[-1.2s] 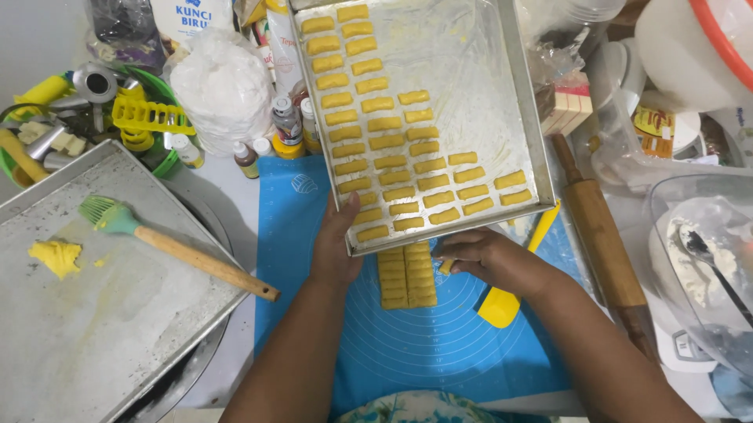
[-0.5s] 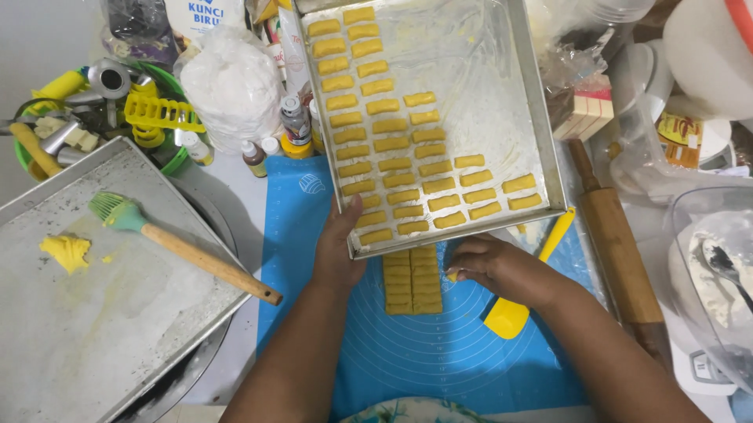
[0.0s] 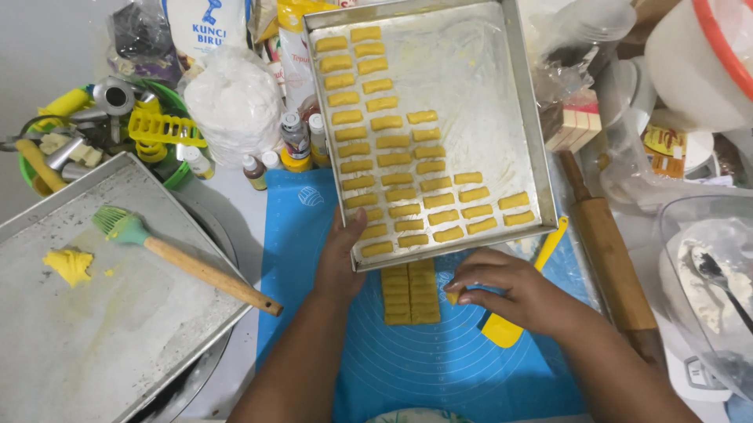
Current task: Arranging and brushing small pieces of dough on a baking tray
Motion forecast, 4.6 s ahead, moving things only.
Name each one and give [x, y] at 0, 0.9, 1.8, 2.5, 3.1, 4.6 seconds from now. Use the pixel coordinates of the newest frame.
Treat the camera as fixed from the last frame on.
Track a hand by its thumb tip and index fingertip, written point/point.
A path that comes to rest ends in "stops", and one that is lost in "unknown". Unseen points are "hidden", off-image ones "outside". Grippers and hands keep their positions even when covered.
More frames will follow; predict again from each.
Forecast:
metal baking tray with dough pieces: [426, 127] [459, 142] [422, 113] [378, 113] [385, 117] [398, 122]
yellow silicone spatula: [508, 325] [508, 325] [508, 325] [508, 325] [517, 306] [461, 339]
small yellow dough piece: [453, 295] [443, 110] [411, 81] [358, 76] [368, 80] [376, 82]
left hand: [364, 207]/[362, 182] [384, 212]/[375, 182] [353, 211]/[362, 183] [322, 201]/[343, 168] [326, 204]/[344, 172] [337, 208]/[348, 172]
right hand: [457, 301]/[445, 290] [446, 116]/[444, 104] [557, 109]/[546, 102] [528, 286]/[511, 275] [531, 289]/[531, 268] [515, 335]/[497, 320]

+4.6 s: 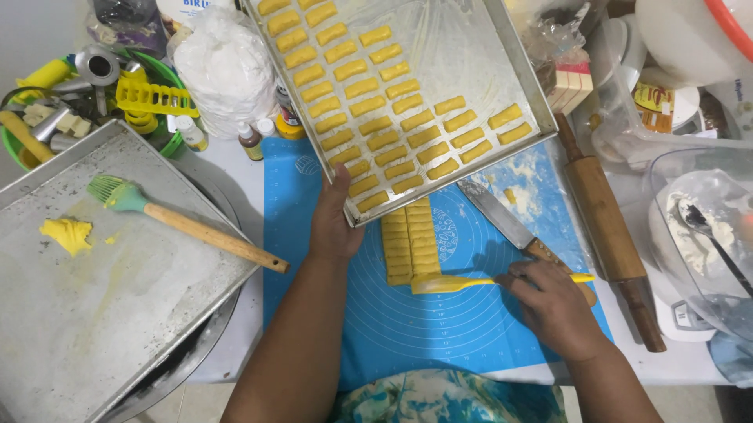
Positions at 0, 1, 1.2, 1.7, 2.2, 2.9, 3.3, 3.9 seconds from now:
right hand: [515, 292]/[498, 279] [509, 283]/[496, 276] [508, 283]/[494, 275] [510, 275]/[485, 269] [506, 276]/[483, 271] [510, 283]/[486, 279] [516, 284]/[494, 275] [514, 288]/[487, 281]

